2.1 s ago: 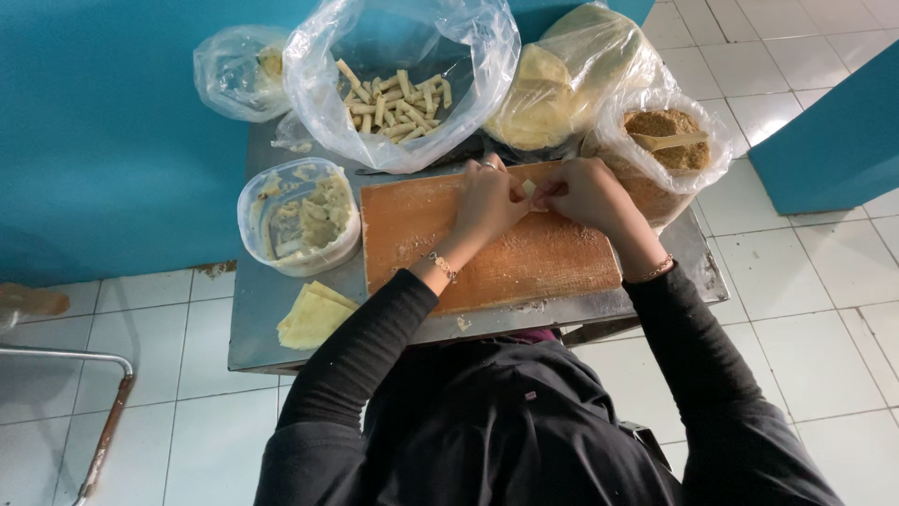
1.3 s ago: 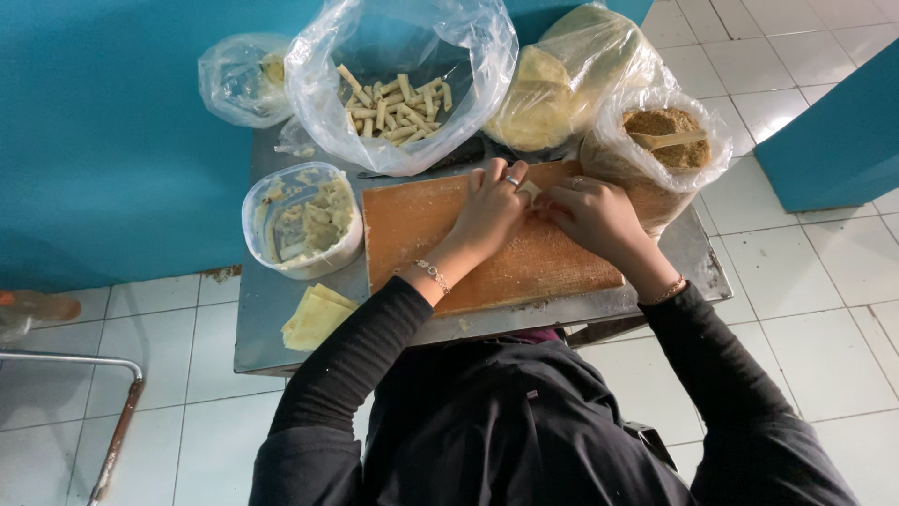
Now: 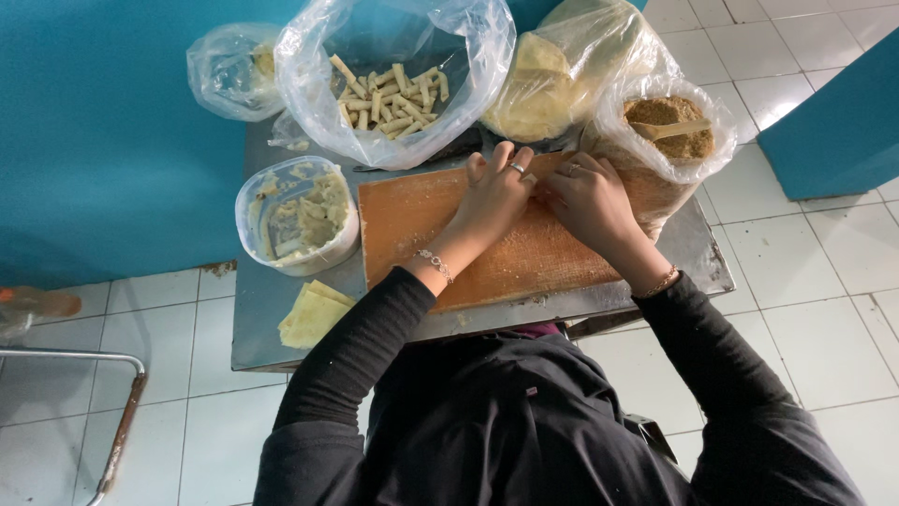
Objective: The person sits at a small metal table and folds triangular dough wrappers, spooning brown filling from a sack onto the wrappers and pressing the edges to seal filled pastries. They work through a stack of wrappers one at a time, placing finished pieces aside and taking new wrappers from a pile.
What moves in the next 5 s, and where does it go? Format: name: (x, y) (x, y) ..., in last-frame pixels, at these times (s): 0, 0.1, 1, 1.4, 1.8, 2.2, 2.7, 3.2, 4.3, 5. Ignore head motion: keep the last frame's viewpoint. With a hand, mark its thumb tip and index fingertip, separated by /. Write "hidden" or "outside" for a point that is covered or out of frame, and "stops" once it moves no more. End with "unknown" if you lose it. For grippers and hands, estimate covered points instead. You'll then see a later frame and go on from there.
small rolled pastry: (531, 182) (531, 181) hidden hidden (522, 168) (446, 276) hidden hidden hidden hidden
stack of yellow dough wrappers: (313, 313) (313, 313) (313, 313) (313, 313) (313, 313) (325, 311) (321, 303) (444, 269) (367, 292) (339, 311)
triangular dough wrapper: hidden hidden hidden hidden hidden hidden hidden hidden (501, 254) (483, 262)
left hand: (518, 193)/(522, 191) (514, 192)/(519, 189) (504, 194)/(519, 185) (515, 172)/(514, 170) (342, 275)/(343, 264) (319, 313)/(290, 303) (324, 299)/(300, 283) (452, 286)/(442, 243) (351, 302)/(329, 264) (494, 304)/(478, 280)
right hand: (549, 196)/(546, 187) (545, 192)/(544, 182) (550, 190)/(537, 174) (547, 191)/(535, 166) (527, 171)/(532, 166) (453, 265)/(450, 257) (462, 260)/(456, 219) (471, 313)/(468, 283) (535, 252)/(528, 247) (506, 287)/(501, 280)

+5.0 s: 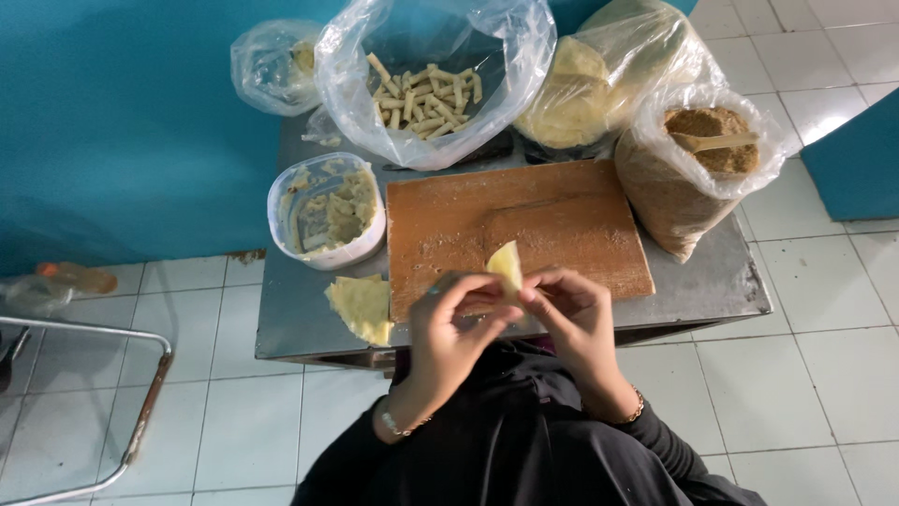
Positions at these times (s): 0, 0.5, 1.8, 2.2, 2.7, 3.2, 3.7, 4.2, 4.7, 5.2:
triangular dough wrapper: (506, 267) (517, 284) (510, 285) (499, 296) (504, 290) (511, 287) (534, 281) (583, 271) (566, 273) (508, 275)
triangular dough wrapper: hidden hidden hidden hidden hidden (475, 280) (446, 275) (464, 270) (430, 285) (423, 283)
left hand: (514, 311)/(500, 284) (503, 302)/(504, 289) (506, 298)/(495, 292) (485, 289)/(479, 283) (499, 289)/(493, 268) (450, 274)/(453, 273) (408, 262)/(411, 259) (452, 270)/(435, 278) (411, 286)/(396, 285) (494, 290)/(508, 275)
right hand: (528, 294)/(523, 286) (518, 308)/(518, 294) (498, 308)/(513, 285) (519, 303)/(525, 290) (509, 294)/(522, 281) (525, 285)/(552, 279) (562, 285)/(597, 274) (611, 267)/(646, 259) (587, 268)/(620, 254) (530, 290)/(544, 254)

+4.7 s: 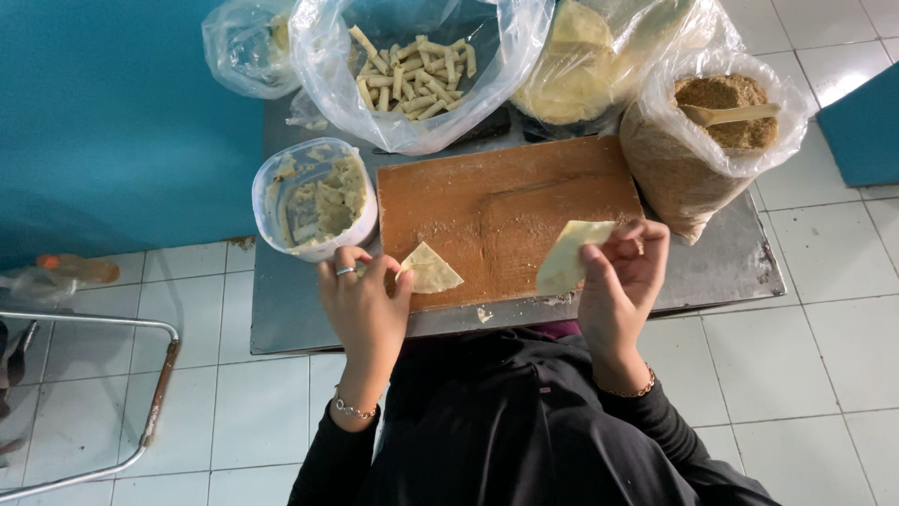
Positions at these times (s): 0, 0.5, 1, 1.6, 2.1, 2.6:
triangular dough wrapper: (569, 256) (508, 259) (511, 259) (521, 265) (526, 269) (517, 271)
left hand: (410, 272)/(394, 272) (494, 274)/(508, 258) (484, 278)/(494, 275) (518, 294)/(513, 283) (523, 303)/(515, 287) (509, 302)/(506, 292)
right hand: (591, 250)/(625, 235) (532, 274)/(546, 237) (510, 298)/(520, 271) (529, 287)/(525, 271) (529, 290)/(525, 281) (521, 297)/(524, 290)

